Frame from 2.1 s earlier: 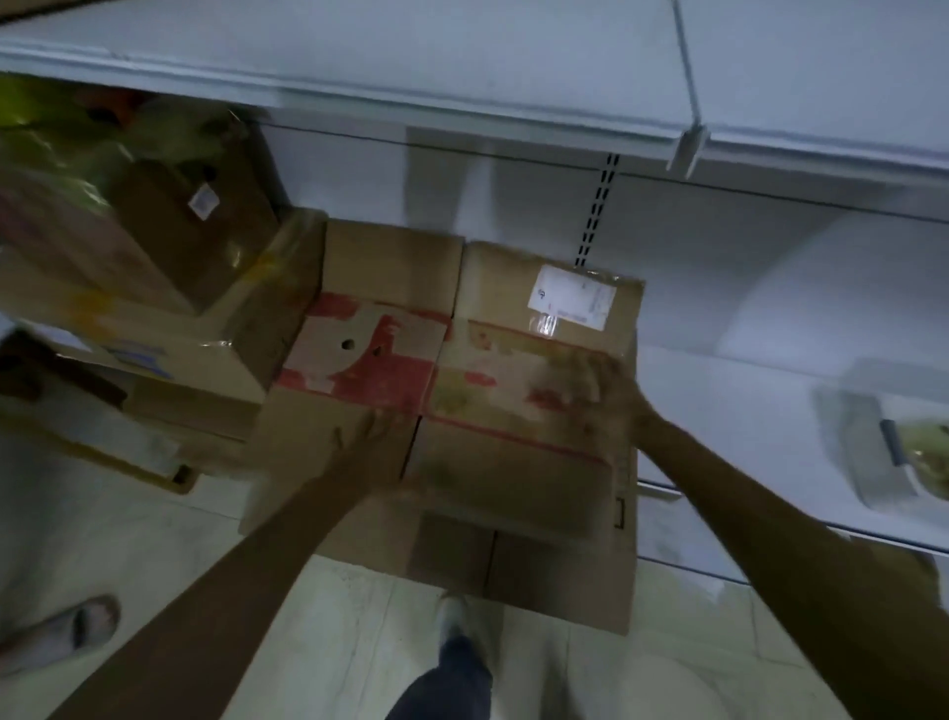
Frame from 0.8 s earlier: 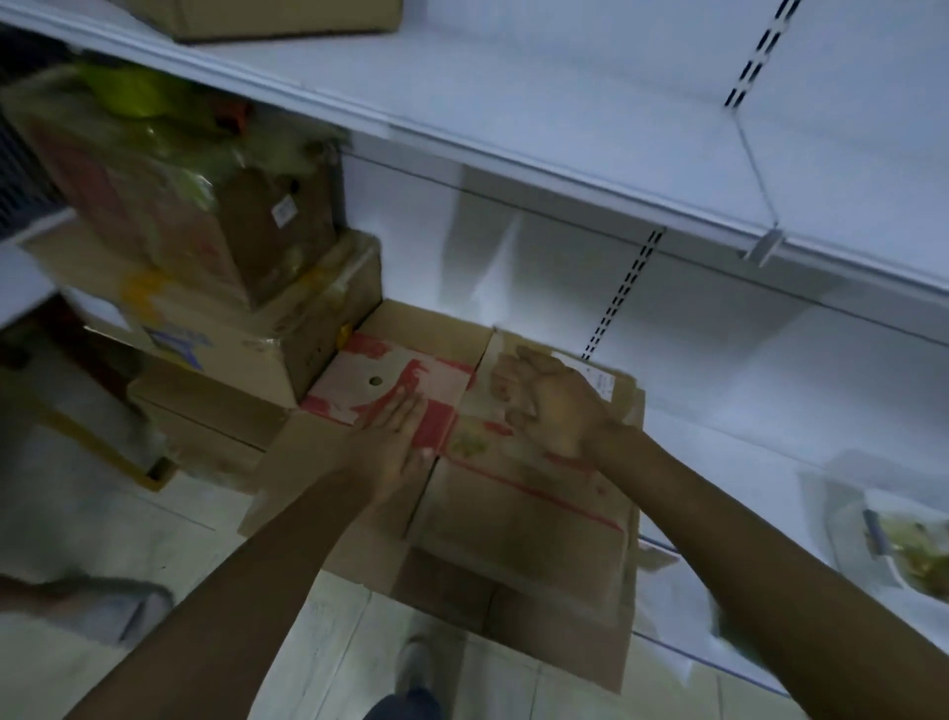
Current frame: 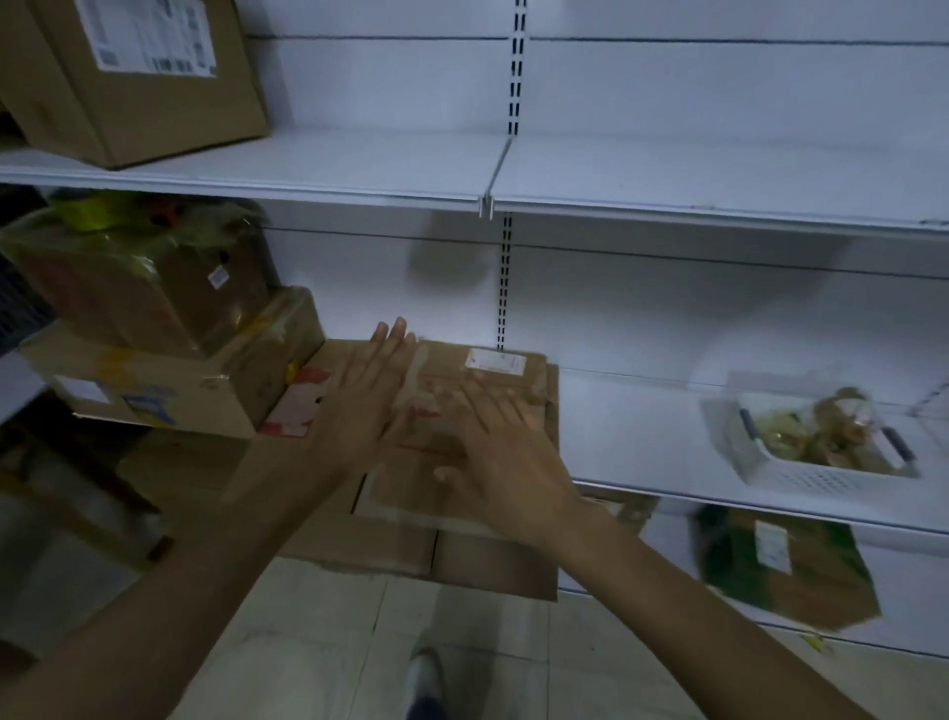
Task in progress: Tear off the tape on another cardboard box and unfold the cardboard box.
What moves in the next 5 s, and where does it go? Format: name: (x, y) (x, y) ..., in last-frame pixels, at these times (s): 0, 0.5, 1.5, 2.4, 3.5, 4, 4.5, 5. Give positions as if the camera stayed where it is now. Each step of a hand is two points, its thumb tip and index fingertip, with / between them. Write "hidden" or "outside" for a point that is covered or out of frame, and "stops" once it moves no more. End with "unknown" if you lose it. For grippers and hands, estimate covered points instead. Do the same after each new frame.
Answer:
brown cardboard box with white label: (133, 74) (133, 74) (114, 35) (627, 5) (739, 81) outside outside outside
left hand: (424, 391)/(410, 338) (257, 209)/(220, 149) (9, 31)/outside outside outside (750, 63)/outside outside outside
right hand: (441, 460)/(431, 383) (308, 277)/(297, 198) outside (796, 123)/(780, 101) (826, 192)/(841, 118) outside outside outside

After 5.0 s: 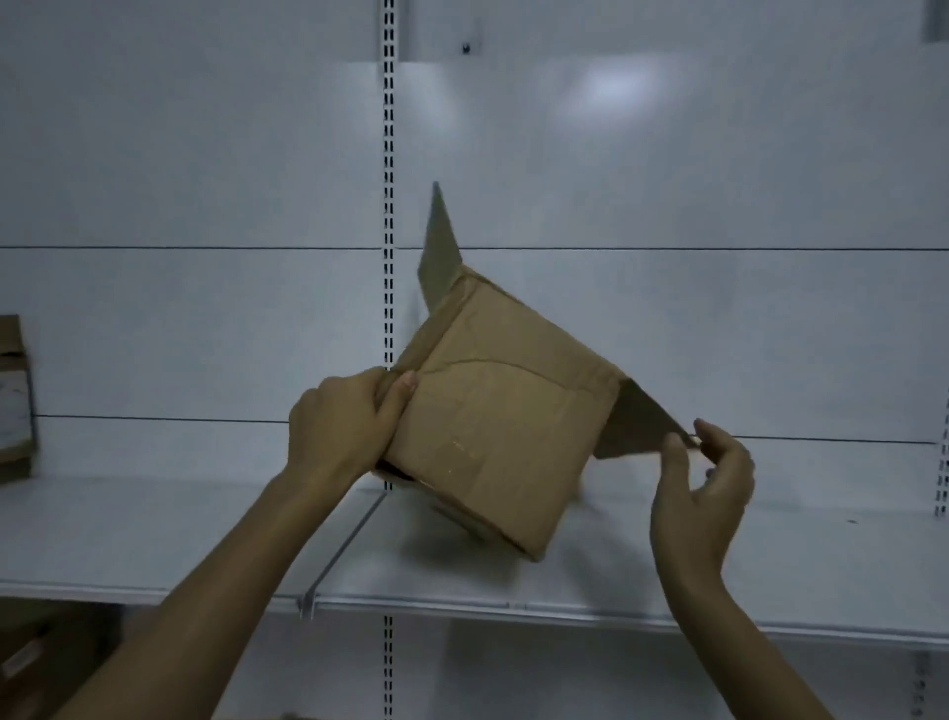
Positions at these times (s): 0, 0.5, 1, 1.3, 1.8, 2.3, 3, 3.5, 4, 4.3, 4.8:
brown cardboard box with white label: (497, 416) (418, 412) (456, 470) (453, 467) (449, 469) (446, 422) (502, 455) (510, 475) (518, 484) (479, 434) (395, 436)
left hand: (412, 366)/(387, 405) (345, 409)/(313, 381) (422, 482)/(439, 450) (435, 437)/(415, 370) (438, 438)/(404, 387) (439, 470)/(416, 448) (482, 582)/(472, 598) (492, 609)/(469, 631) (486, 610)/(472, 640) (483, 578)/(465, 585) (384, 400)/(311, 317)
right hand: (675, 434)/(692, 420) (468, 452)/(494, 399) (502, 462)/(498, 438) (490, 522)/(492, 473) (488, 536)/(496, 472) (480, 468)/(486, 424) (510, 532)/(509, 526) (523, 574)/(521, 551) (523, 569)/(525, 571) (525, 547)/(594, 497) (450, 471)/(522, 404)

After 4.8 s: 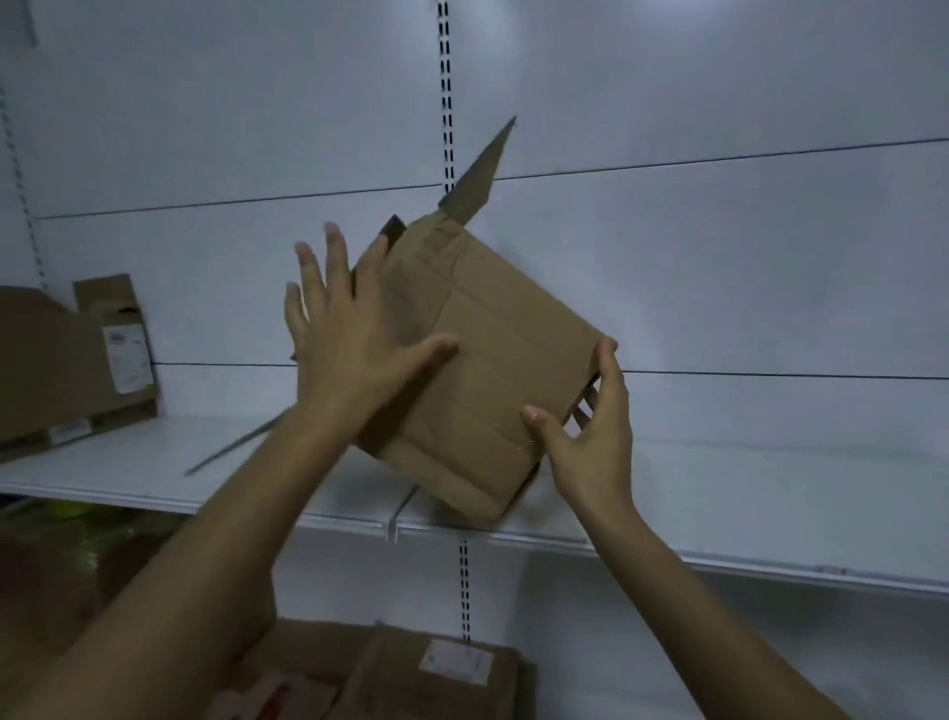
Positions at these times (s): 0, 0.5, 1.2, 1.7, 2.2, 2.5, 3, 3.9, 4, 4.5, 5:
brown cardboard box with white label: (467, 371) (447, 422) (444, 423) (436, 430) (414, 412) (409, 402) (420, 402) stops
left hand: (455, 334)/(378, 251) (439, 415)/(420, 403) (437, 422)/(431, 402) (427, 420)/(428, 405) (379, 394)/(392, 380) (376, 386)/(394, 381) (382, 381)/(314, 334) (476, 332)/(448, 321) (477, 333)/(447, 321) (484, 334)/(453, 318) (491, 332)/(458, 323)
right hand: (524, 407)/(601, 337) (534, 472)/(556, 433) (546, 448)/(552, 433) (531, 443)/(536, 438) (493, 438)/(507, 417) (476, 422)/(486, 401) (471, 426)/(514, 385) (464, 423)/(507, 392) (464, 422)/(509, 391) (494, 425)/(505, 396) (495, 401)/(503, 392)

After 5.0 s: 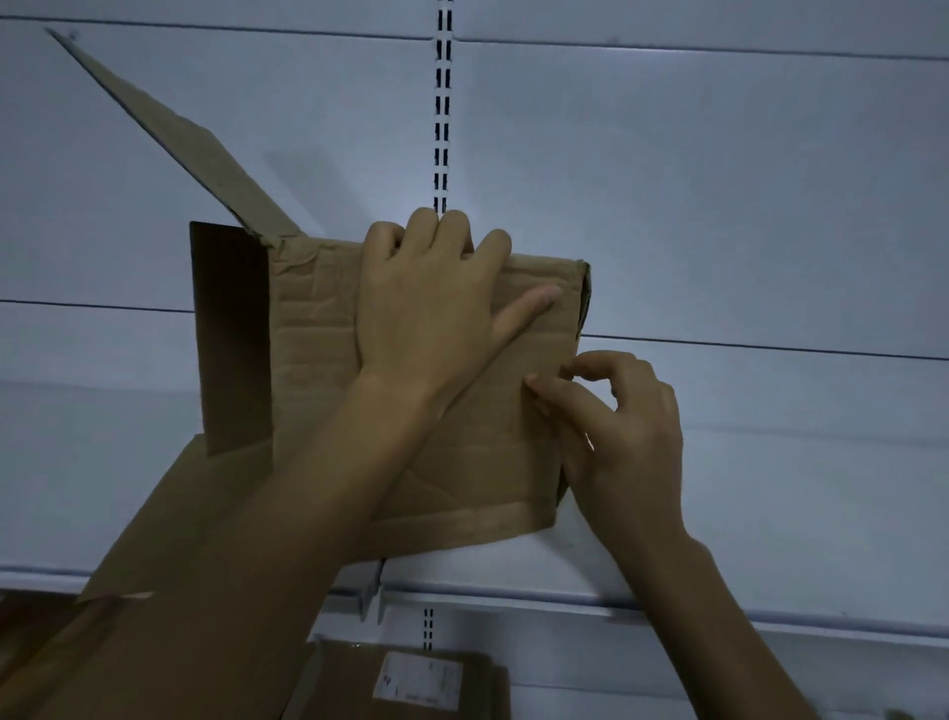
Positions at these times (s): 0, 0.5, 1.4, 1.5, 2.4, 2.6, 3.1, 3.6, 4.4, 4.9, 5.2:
brown cardboard box with white label: (415, 393) (418, 395) (422, 393) (423, 392) (398, 391) (371, 368) (320, 320) (358, 335) (405, 303) (374, 326) (403, 308)
strip of clear packing tape: hidden hidden hidden hidden (527, 413) (488, 371) (441, 296) (486, 353) (531, 304) (484, 341) (514, 333)
left hand: (550, 276)/(479, 258) (548, 280)/(479, 262) (548, 281)/(475, 268) (546, 279)/(477, 266) (535, 269)/(459, 256) (452, 198)/(388, 221) (477, 361)/(361, 121) (518, 376)/(480, 210) (543, 350)/(519, 176) (487, 370)/(478, 215) (511, 353)/(518, 211)
right hand: (549, 391)/(547, 373) (561, 388)/(544, 389) (565, 366)/(543, 380) (555, 363)/(539, 379) (537, 441)/(543, 381) (531, 385)/(538, 340) (485, 341)/(471, 320) (522, 385)/(511, 356) (593, 290)/(576, 305) (497, 328)/(500, 338) (539, 321)/(544, 333)

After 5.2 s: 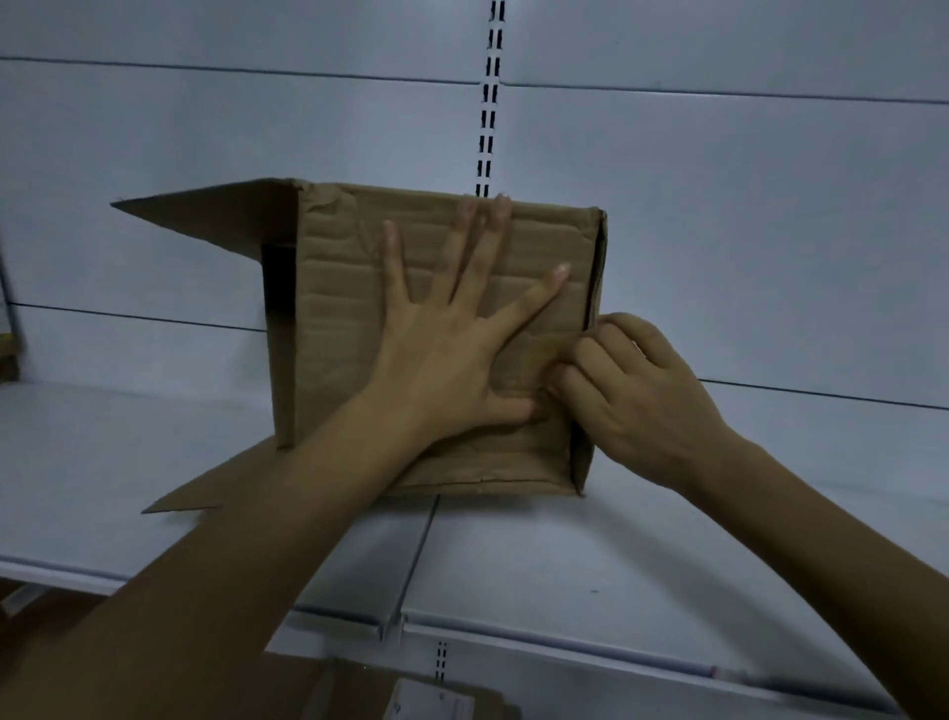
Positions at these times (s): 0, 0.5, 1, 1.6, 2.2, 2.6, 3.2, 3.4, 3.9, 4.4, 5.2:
brown cardboard box with white label: (439, 341) (451, 321) (442, 333) (452, 334) (397, 399) (466, 406) (515, 400) (510, 406) (494, 397) (478, 386) (492, 389)
strip of clear packing tape: (546, 371) (555, 358) (562, 339) (626, 329) (532, 434) (519, 447) (566, 466) (564, 467) (558, 449) (568, 451) (546, 442)
left hand: (542, 391)/(556, 253) (571, 366)/(570, 226) (547, 382)/(541, 231) (561, 382)/(547, 228) (587, 319)/(538, 247) (568, 318)/(539, 285) (541, 344)/(521, 312) (538, 339)/(524, 296) (546, 489)/(502, 493) (522, 491)/(505, 491) (519, 481)/(512, 505)
right hand: (572, 360)/(576, 373) (566, 353)/(569, 327) (604, 328)/(588, 336) (653, 309)/(641, 330) (532, 458)/(537, 448) (511, 444)/(541, 473) (596, 471)/(575, 507) (593, 467)/(580, 508) (554, 473)/(555, 490) (560, 484)/(560, 473) (541, 458)/(522, 458)

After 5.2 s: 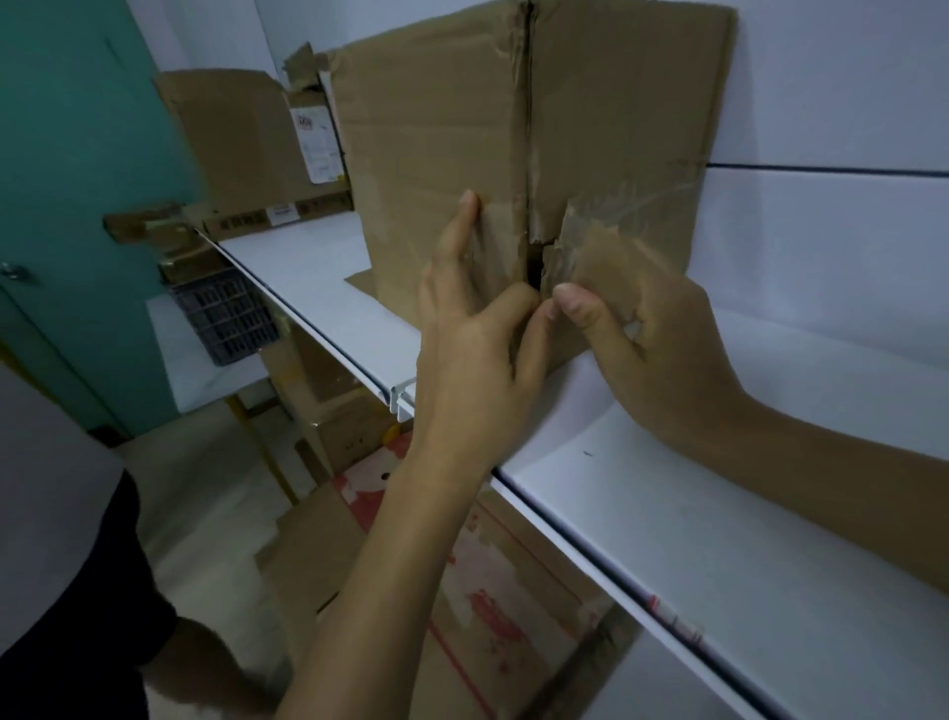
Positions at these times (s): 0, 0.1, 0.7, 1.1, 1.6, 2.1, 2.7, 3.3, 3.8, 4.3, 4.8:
brown cardboard box with white label: (519, 178) (525, 181) (519, 185) (516, 190) (519, 193) (462, 199) (330, 210) (307, 218) (300, 217) (272, 210) (296, 211)
strip of clear packing tape: (596, 260) (603, 257) (671, 221) (726, 214) (662, 170) (556, 279) (589, 282) (546, 277) (541, 272) (688, 277) (555, 246)
left hand: (543, 303)/(542, 333) (545, 308)/(540, 336) (536, 305)/(528, 343) (530, 303)/(523, 350) (562, 320)/(541, 344) (428, 330)/(417, 363) (282, 217)/(180, 149) (468, 61)/(449, 56) (446, 78)/(431, 66) (364, 84)/(362, 67) (457, 42)/(448, 55)
right hand: (568, 276)/(564, 279) (584, 265)/(575, 273) (661, 239)/(644, 239) (787, 237)/(765, 245) (602, 167)/(595, 175) (525, 228)/(610, 264) (648, 291)/(654, 202) (511, 256)/(588, 283) (497, 236)/(519, 269) (681, 299)/(704, 338) (571, 228)/(524, 241)

